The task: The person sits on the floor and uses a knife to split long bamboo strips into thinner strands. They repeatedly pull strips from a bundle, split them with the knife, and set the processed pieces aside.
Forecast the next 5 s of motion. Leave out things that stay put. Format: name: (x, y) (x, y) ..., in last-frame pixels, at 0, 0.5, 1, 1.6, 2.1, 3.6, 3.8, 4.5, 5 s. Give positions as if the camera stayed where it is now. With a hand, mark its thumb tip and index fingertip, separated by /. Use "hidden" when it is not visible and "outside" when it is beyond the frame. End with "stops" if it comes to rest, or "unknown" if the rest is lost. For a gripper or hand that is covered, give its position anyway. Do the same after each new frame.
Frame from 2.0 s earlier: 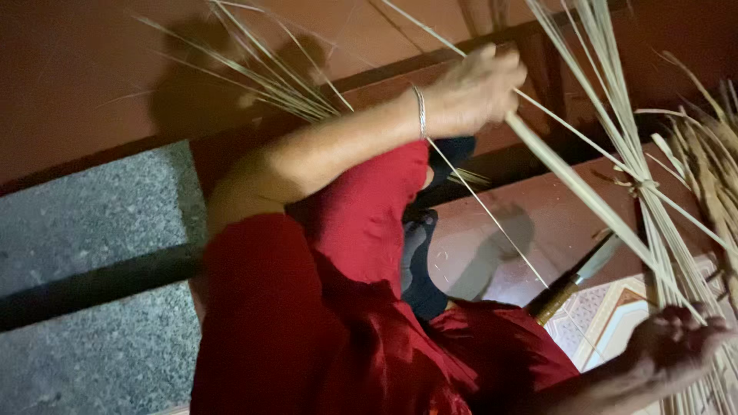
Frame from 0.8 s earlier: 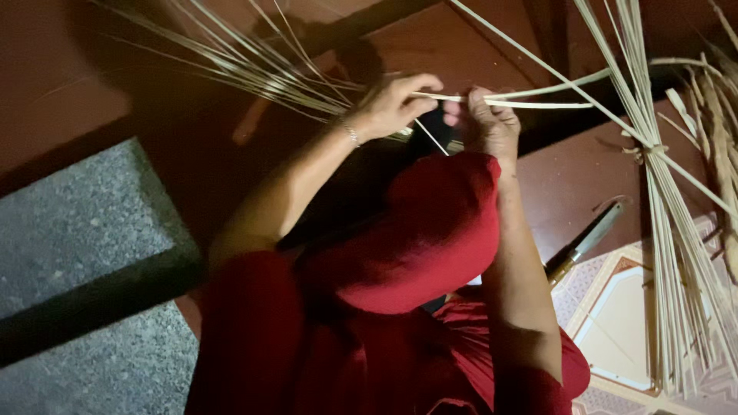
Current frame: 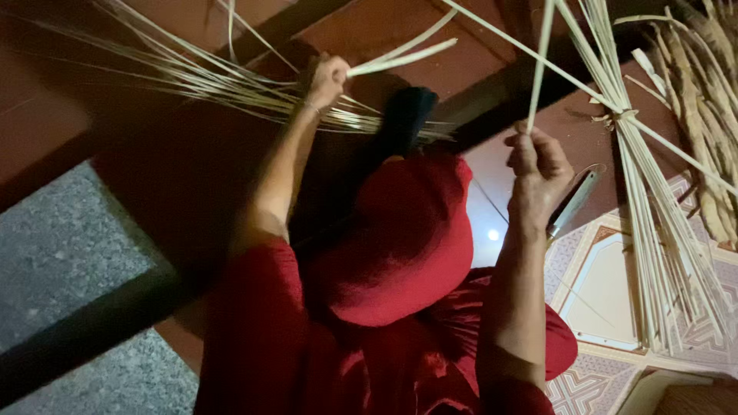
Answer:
knife with wooden handle: (570, 207) (570, 207) (570, 207) (570, 207) (559, 208) (692, 352) (695, 338) (647, 261) (657, 245)
split bamboo strand: (344, 74) (341, 48) (356, 131) (451, 101) stops
thin flat bamboo strip: (537, 81) (618, 66) (624, 108) (617, 182) (559, 191) (626, 273) outside outside outside
left hand: (337, 73)/(346, 77) (361, 114)/(360, 115) (363, 126)/(366, 118) (481, 79)/(479, 88) (424, 47)/(431, 56) (544, 230)/(544, 225) (605, 179)/(602, 172) (546, 159)/(545, 160) (599, 203)/(585, 202)
right hand: (521, 138)/(521, 129) (553, 137)/(551, 132) (521, 157)/(526, 149) (547, 193)/(558, 192) (527, 229)/(562, 225) (712, 366)/(712, 330) (698, 345)/(700, 306) (636, 270)/(644, 233) (639, 247)/(644, 219)

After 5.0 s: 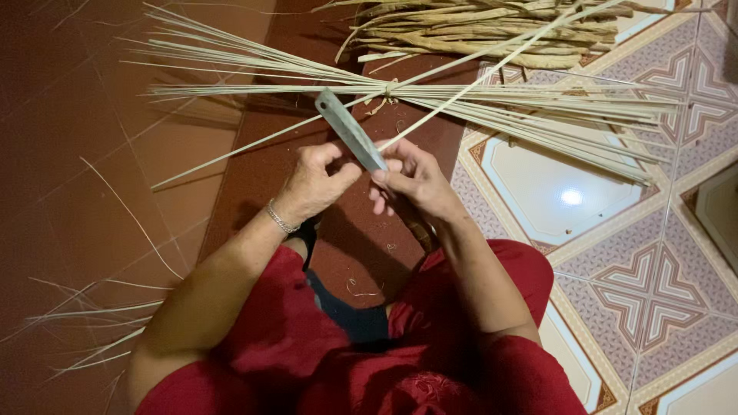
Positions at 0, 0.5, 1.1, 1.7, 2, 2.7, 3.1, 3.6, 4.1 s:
knife with wooden handle: (375, 164) (417, 150) (464, 141) (437, 135) (383, 163) (455, 141) (521, 131) (498, 128) (474, 130)
thin flat bamboo strip: (398, 137) (385, 160) (387, 162) (377, 155) (342, 173) (293, 188) (81, 143) (77, 198) (212, 252)
left hand: (357, 166)/(354, 172) (362, 174)/(366, 171) (332, 187)/(337, 184) (334, 186)/(338, 172) (345, 175)/(345, 174) (333, 180)/(334, 180) (176, 109)/(183, 112) (127, 168)/(124, 168) (237, 214)/(242, 211)
right hand: (375, 172)/(368, 154) (412, 156)/(415, 152) (461, 147)/(464, 139) (429, 143)/(435, 138) (380, 170)/(381, 159) (454, 142)/(455, 138) (532, 119)/(529, 112) (507, 116)/(506, 118) (479, 119)/(484, 128)

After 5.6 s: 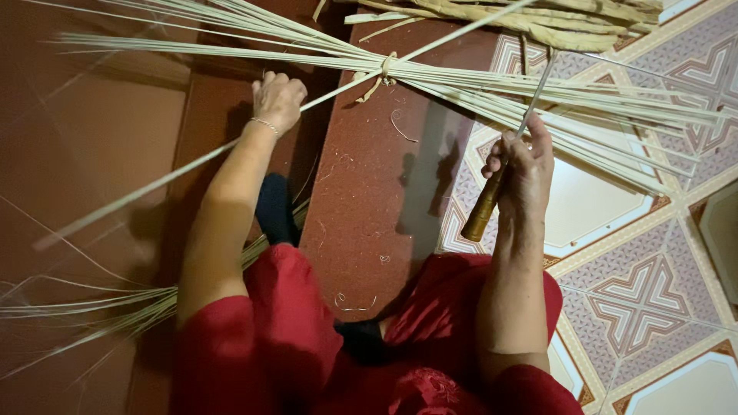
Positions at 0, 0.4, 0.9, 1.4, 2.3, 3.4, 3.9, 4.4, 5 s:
knife with wooden handle: (513, 144) (501, 144) (487, 154) (485, 158) (569, 180) (487, 263) (470, 266) (464, 273) (463, 274)
long straight bamboo strip: (317, 101) (321, 111) (227, 136) (149, 202) (261, 128) (287, 186) (248, 231) (248, 228) (247, 238)
left hand: (300, 98)/(305, 98) (320, 110)/(323, 117) (197, 153)/(198, 150) (101, 230)/(101, 236) (239, 121)/(224, 99) (404, 184)/(405, 181) (420, 229)/(417, 218) (414, 226)/(410, 219) (417, 236)/(409, 231)
right hand: (508, 136)/(525, 112) (496, 134)/(510, 110) (484, 132)/(498, 108) (485, 139)/(496, 116) (607, 169)/(561, 149) (516, 285)/(471, 196) (507, 273)/(444, 208) (498, 275)/(438, 239) (492, 282)/(441, 254)

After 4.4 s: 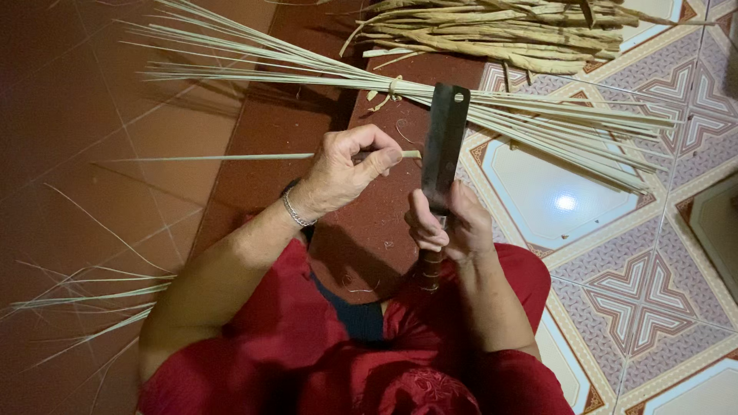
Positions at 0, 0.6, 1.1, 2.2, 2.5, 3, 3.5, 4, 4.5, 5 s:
knife with wooden handle: (438, 184) (438, 186) (435, 187) (451, 187) (457, 187) (463, 184) (452, 179) (454, 185) (456, 180) (451, 179)
long straight bamboo strip: (271, 157) (270, 163) (270, 165) (222, 156) (248, 164) (254, 152) (266, 170) (270, 164) (283, 191) (287, 186)
left hand: (398, 155)/(397, 157) (402, 165)/(397, 166) (406, 170)/(399, 171) (420, 174)/(418, 172) (427, 177)/(423, 175) (436, 179)/(423, 179) (426, 167)/(421, 167) (410, 176)/(400, 184) (422, 170)/(416, 184) (423, 171)/(410, 183)
right hand: (464, 180)/(416, 159) (460, 188)/(420, 172) (454, 191)/(418, 172) (480, 183)/(423, 161) (486, 185)/(430, 165) (492, 171)/(433, 160) (478, 171)/(425, 156) (482, 177)/(414, 165) (484, 171)/(422, 165) (478, 165)/(421, 165)

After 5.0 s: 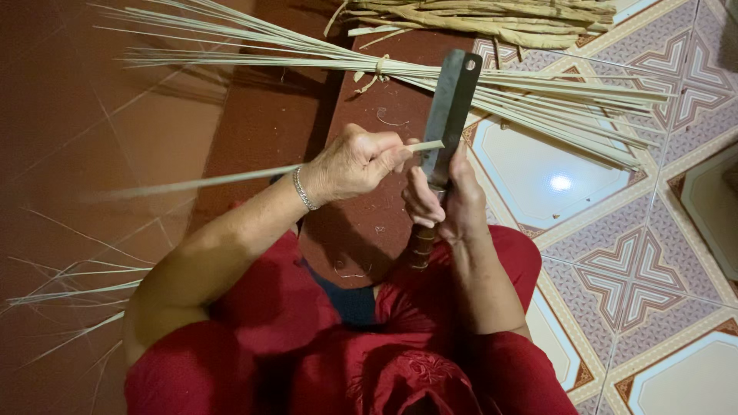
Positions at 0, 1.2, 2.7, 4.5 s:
knife with wooden handle: (441, 159) (431, 156) (404, 150) (401, 154)
long straight bamboo strip: (271, 172) (275, 175) (274, 175) (470, 111)
left hand: (412, 152)/(399, 165) (401, 156)/(392, 170) (414, 147)/(405, 141) (509, 92)/(510, 32)
right hand: (467, 144)/(409, 146) (430, 155)/(409, 150) (402, 152)/(394, 160) (396, 139)/(390, 152)

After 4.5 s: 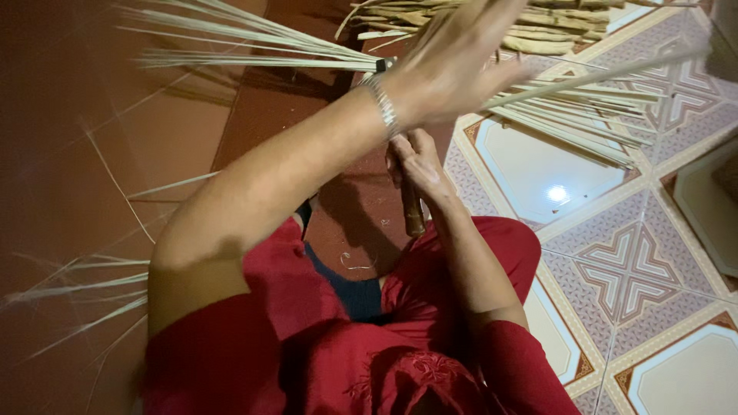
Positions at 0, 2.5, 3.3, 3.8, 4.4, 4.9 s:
knife with wooden handle: (401, 156) (440, 138) (470, 130) (491, 125) (420, 170) (448, 126)
long straight bamboo strip: (467, 112) (613, 77) (505, 102) (469, 111) (478, 112) (463, 105)
left hand: (504, 92)/(503, 34) (578, 89)/(580, 16) (370, 21)/(377, 34) unknown
right hand: (395, 141)/(390, 153) (424, 114)/(425, 127) (460, 115)/(463, 125) (483, 106)/(483, 118) (406, 139)/(403, 144) (442, 117)/(431, 126)

